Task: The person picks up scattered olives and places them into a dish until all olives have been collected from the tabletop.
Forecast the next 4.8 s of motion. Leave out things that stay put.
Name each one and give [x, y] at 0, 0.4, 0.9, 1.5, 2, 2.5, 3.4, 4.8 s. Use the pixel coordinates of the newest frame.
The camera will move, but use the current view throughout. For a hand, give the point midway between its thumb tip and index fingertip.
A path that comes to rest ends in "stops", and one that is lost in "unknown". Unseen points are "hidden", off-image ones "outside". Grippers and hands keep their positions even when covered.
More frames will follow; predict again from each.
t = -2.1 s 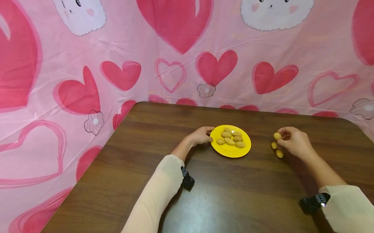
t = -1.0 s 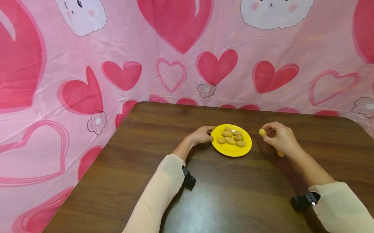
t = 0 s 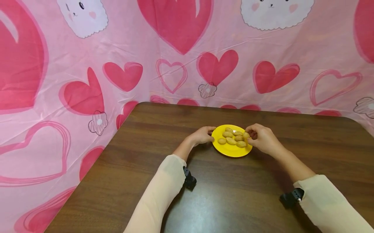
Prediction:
yellow-green olive: [246, 135] [238, 139] [231, 143] [228, 146] stops
right hand: [249, 137] [240, 140] [233, 145] [229, 148] [230, 149] [235, 146] [261, 142] [282, 155]

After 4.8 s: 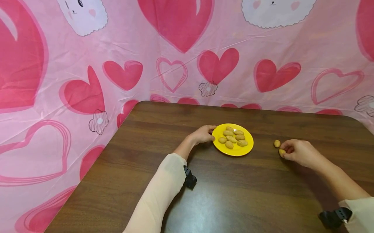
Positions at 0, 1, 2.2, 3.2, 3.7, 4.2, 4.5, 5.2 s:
yellow-green olive: [282, 153] [280, 151] [254, 145] [238, 146] stops
right hand: [283, 154] [282, 153] [254, 147] [239, 148] [239, 149] [241, 149] [244, 149] [258, 146]

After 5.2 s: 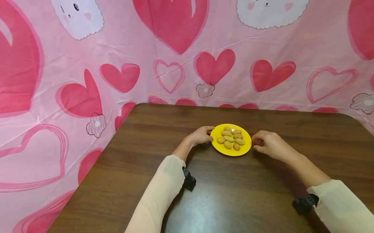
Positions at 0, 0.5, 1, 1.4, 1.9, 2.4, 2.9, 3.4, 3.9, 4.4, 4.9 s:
yellow-green olive: hidden hidden [275, 142] [274, 143] [274, 143] [275, 142] [274, 140] [267, 139] [258, 137] [247, 136] [238, 136]
right hand: [255, 146] [268, 144] [277, 143] [278, 144] [277, 145] [278, 144] [277, 142] [270, 141] [261, 138] [250, 137] [241, 136]

